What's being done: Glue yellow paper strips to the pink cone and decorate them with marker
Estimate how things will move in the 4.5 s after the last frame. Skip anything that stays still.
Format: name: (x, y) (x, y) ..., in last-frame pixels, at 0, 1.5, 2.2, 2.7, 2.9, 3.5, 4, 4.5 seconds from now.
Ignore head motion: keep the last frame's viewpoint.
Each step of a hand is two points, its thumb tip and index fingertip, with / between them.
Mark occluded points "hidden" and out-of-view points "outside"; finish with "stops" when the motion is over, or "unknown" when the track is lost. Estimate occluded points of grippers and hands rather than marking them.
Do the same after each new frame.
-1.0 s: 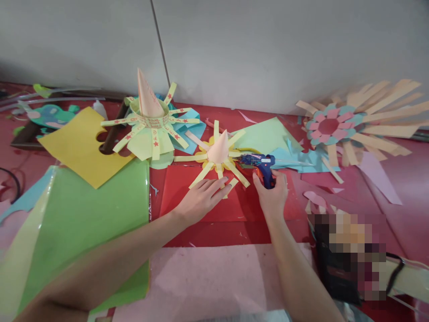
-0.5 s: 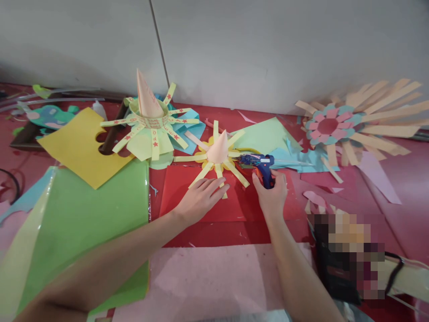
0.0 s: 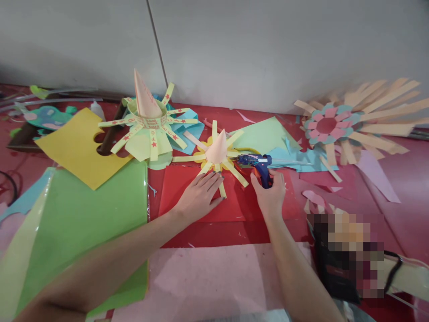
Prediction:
blue hot glue gun: (259, 165) (278, 161) (273, 160) (276, 161) (277, 160) (281, 160) (293, 160) (295, 159)
pink paper cone with yellow strips: (217, 151) (217, 151) (217, 151) (217, 151) (219, 149) (224, 139) (234, 141) (224, 154)
left hand: (223, 194)/(222, 178) (221, 194)/(219, 174) (216, 175)/(215, 170) (215, 153)/(213, 147) (219, 132)/(219, 129) (234, 108)/(238, 110) (252, 115)/(253, 113) (231, 136)/(236, 137)
right hand: (253, 174)/(263, 171) (269, 171)/(281, 171) (266, 170)/(276, 169) (269, 170)/(278, 168) (269, 170)/(278, 169) (273, 171)/(281, 170) (287, 169)/(290, 171) (288, 168)/(293, 171)

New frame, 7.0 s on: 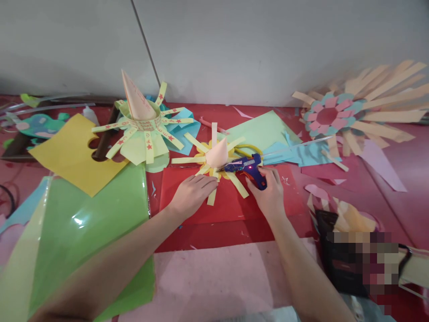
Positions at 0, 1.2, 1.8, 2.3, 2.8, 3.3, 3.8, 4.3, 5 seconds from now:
left hand: (211, 186)/(216, 184) (211, 186)/(217, 183) (216, 188)/(220, 179) (213, 191)/(220, 178) (213, 187)/(213, 181) (213, 187)/(214, 173) stops

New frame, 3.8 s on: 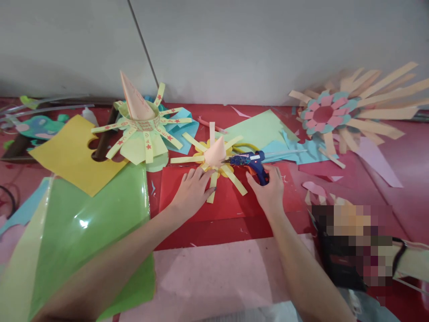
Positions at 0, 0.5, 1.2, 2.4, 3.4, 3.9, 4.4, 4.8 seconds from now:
blue hot glue gun: (253, 162) (253, 161) (253, 161) (259, 159) (265, 157) (270, 155) (287, 152) (286, 152)
pink paper cone with yellow strips: (215, 154) (215, 154) (215, 154) (215, 154) (215, 154) (218, 151) (224, 143) (212, 148)
left hand: (212, 187)/(213, 172) (212, 186)/(213, 172) (213, 187)/(212, 172) (209, 182)/(212, 172) (205, 161)/(207, 158) (219, 152)/(217, 147) (219, 146)/(228, 125) (215, 159)/(212, 133)
right hand: (249, 173)/(258, 168) (249, 173)/(258, 168) (249, 173)/(258, 168) (256, 173)/(264, 167) (262, 169)/(269, 165) (266, 167)/(273, 164) (280, 163)/(287, 162) (280, 164)/(286, 163)

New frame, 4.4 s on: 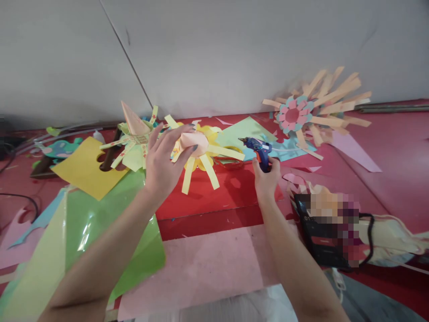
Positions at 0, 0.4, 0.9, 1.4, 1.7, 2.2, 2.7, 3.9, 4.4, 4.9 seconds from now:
blue hot glue gun: (260, 148) (259, 149) (255, 150) (251, 151) (236, 160) (231, 163) (231, 162) (230, 164) (230, 164) (236, 159)
pink paper cone with yellow strips: (195, 143) (198, 152) (198, 148) (200, 156) stops
left hand: (190, 145)/(192, 129) (200, 161)/(196, 140) (200, 155)/(194, 142) (191, 160)/(188, 149) (198, 177)/(197, 171) (203, 187)/(206, 176) (204, 186)/(206, 182) (204, 185)/(204, 182) (199, 188)/(207, 185) (199, 193)/(213, 190)
right hand: (255, 159)/(263, 158) (255, 159)/(263, 159) (251, 160)/(259, 158) (247, 162)/(255, 159) (234, 170)/(241, 165) (230, 173)/(237, 167) (231, 173)/(236, 166) (231, 174)/(234, 166) (231, 175)/(235, 166) (233, 171)/(241, 165)

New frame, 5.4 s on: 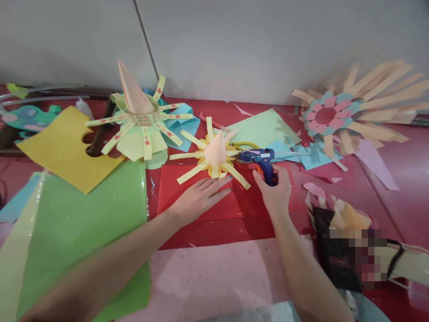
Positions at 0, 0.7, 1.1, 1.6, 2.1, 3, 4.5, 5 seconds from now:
left hand: (211, 193)/(229, 190) (217, 188)/(216, 184) (217, 191)/(213, 191) (217, 199)/(215, 187) (218, 198)/(216, 183) (219, 199)/(217, 179) (217, 198)/(217, 183) (217, 198)/(217, 183)

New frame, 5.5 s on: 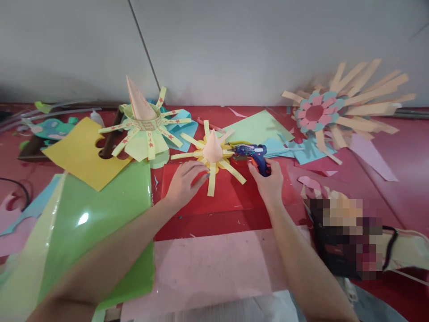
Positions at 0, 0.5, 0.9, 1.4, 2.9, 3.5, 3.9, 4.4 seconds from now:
blue hot glue gun: (255, 153) (267, 149) (272, 147) (280, 146) (249, 157) (245, 159) stops
pink paper cone with yellow strips: (212, 149) (214, 151) (221, 140) (216, 149) (210, 148) stops
left hand: (205, 175)/(208, 173) (214, 138)/(213, 135) (215, 121)/(213, 121) (214, 134)/(215, 132) (212, 186)/(215, 174) (212, 189)/(216, 179) (211, 186)/(214, 178) (199, 182)/(208, 176)
right hand: (250, 165)/(259, 160) (261, 159)/(268, 158) (268, 157)/(273, 157) (275, 156)/(279, 158) (246, 168)/(253, 163) stops

